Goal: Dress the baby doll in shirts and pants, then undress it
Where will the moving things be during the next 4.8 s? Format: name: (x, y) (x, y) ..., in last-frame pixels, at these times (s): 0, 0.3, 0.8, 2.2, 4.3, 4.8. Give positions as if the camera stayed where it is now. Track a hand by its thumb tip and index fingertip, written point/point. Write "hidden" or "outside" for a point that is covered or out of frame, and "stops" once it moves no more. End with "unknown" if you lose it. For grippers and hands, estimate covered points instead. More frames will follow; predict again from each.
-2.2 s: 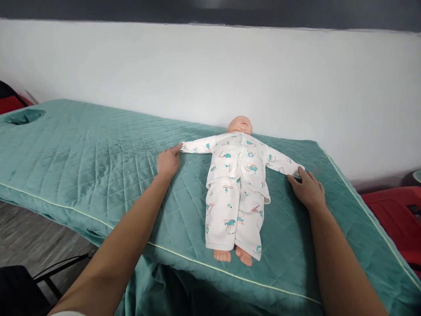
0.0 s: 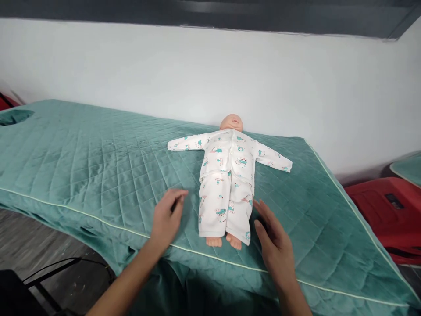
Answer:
white printed baby pants: (226, 205) (226, 199) (226, 198) (232, 199) (229, 203) (229, 203)
left hand: (183, 195)/(189, 192) (202, 236)/(208, 228) (197, 235)/(201, 235) (230, 238)/(234, 232) unknown
right hand: (256, 220)/(257, 199) (231, 244)/(225, 225) (226, 229)/(224, 229) (255, 245)/(252, 244) unknown

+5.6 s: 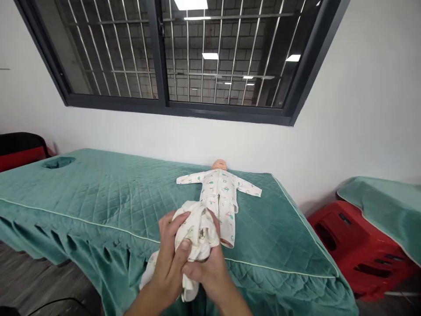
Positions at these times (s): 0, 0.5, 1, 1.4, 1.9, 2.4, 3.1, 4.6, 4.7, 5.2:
bundle of cream baby clothes: (194, 235) (285, 200) (283, 223) stops
left hand: (181, 237)/(185, 214) (194, 228)/(198, 216) (198, 190)/(200, 185) (218, 170)/(221, 169) (218, 170)/(222, 169) (218, 170)/(223, 169) (218, 169)/(223, 169) (218, 170)/(223, 170) stops
right hand: (184, 270)/(201, 208) (272, 195)/(298, 179) (274, 204)/(282, 193) (226, 171)/(228, 167) (222, 173)/(221, 170) (221, 173)/(220, 170) (221, 173)/(219, 170) (221, 174)/(220, 172) (221, 173)/(222, 172) (223, 177)/(223, 175)

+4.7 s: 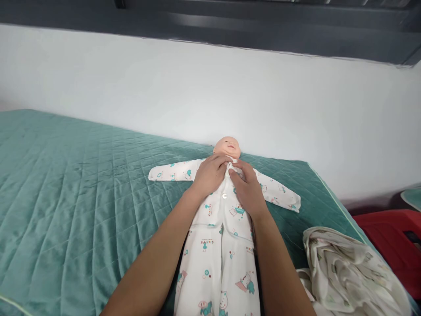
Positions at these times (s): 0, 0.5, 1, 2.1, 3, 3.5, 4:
white printed baby shirt: (224, 195) (223, 196) (224, 197) (224, 197) (226, 200) (223, 203) (223, 203)
left hand: (225, 161)/(235, 163) (227, 164)/(230, 168) (226, 173)/(231, 172) (228, 172)/(232, 174) (234, 179)/(233, 186) (226, 191)/(229, 197) (224, 196)/(228, 198)
right hand: (232, 170)/(232, 165) (234, 179)/(235, 175) (234, 186)/(230, 180) (234, 186)/(228, 179) (238, 183)/(235, 185) (230, 195)/(232, 194) (228, 197)/(233, 194)

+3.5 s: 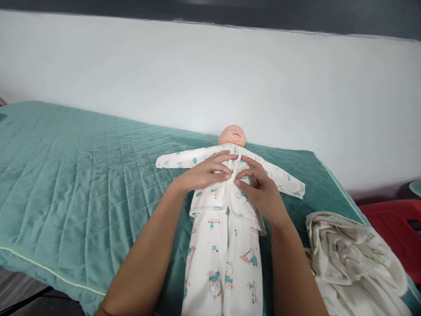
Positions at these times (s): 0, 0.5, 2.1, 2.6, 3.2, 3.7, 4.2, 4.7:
white printed baby shirt: (230, 186) (230, 187) (231, 188) (219, 194) (220, 193) (216, 189) (212, 184) (196, 173)
left hand: (233, 175)/(236, 181) (231, 181)/(235, 183) (236, 188)/(236, 189) (235, 179)/(228, 175) (231, 166)/(228, 166) (218, 163)/(222, 155) (208, 160)/(212, 152) (178, 156)/(185, 146)
right hand: (237, 180)/(238, 179) (235, 181)/(239, 179) (240, 171)/(241, 174) (266, 172)/(270, 175) (249, 173)/(253, 166) (253, 174)/(256, 167) (254, 175)/(256, 168) (287, 179)/(291, 170)

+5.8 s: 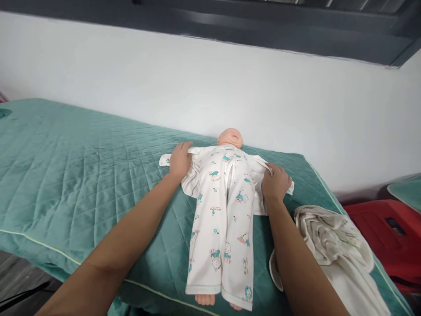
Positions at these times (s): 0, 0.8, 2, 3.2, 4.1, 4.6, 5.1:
baby doll: (228, 184) (228, 184) (227, 185) (243, 187) (238, 187) (233, 187) (233, 187)
white printed baby shirt: (195, 173) (197, 180) (194, 181) (205, 181) (203, 183) (198, 180) (261, 186)
left hand: (187, 154)/(193, 143) (199, 158)/(201, 152) (191, 155)/(196, 146) (190, 155)/(195, 151) (197, 161)/(197, 151) (190, 158)/(192, 149) (188, 160)/(190, 149)
right hand: (269, 171)/(265, 163) (252, 168)/(252, 159) (200, 155)/(197, 149) (214, 153)/(214, 147) (207, 153)/(205, 145) (258, 165)/(256, 157) (269, 167)/(266, 161)

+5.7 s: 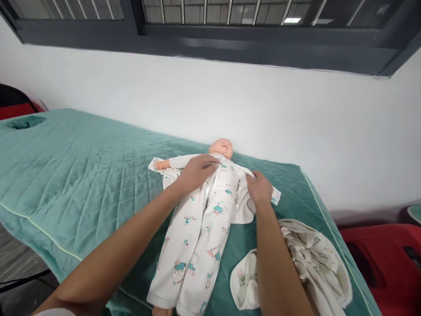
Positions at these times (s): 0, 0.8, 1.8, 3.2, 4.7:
baby doll: (212, 190) (209, 165) (207, 165) (202, 164) (200, 177)
white printed baby shirt: (244, 195) (243, 196) (244, 194) (243, 198) (158, 179)
white printed baby pants: (200, 229) (200, 229) (200, 229) (200, 229) (191, 235)
left hand: (214, 164)/(220, 165) (235, 176)/(243, 170) (240, 172)/(242, 170) (232, 171)/(238, 165) (199, 174)/(201, 175)
right hand: (250, 175)/(248, 172) (254, 173)/(249, 173) (255, 172)/(251, 175) (272, 175)/(272, 172) (205, 183)/(209, 168)

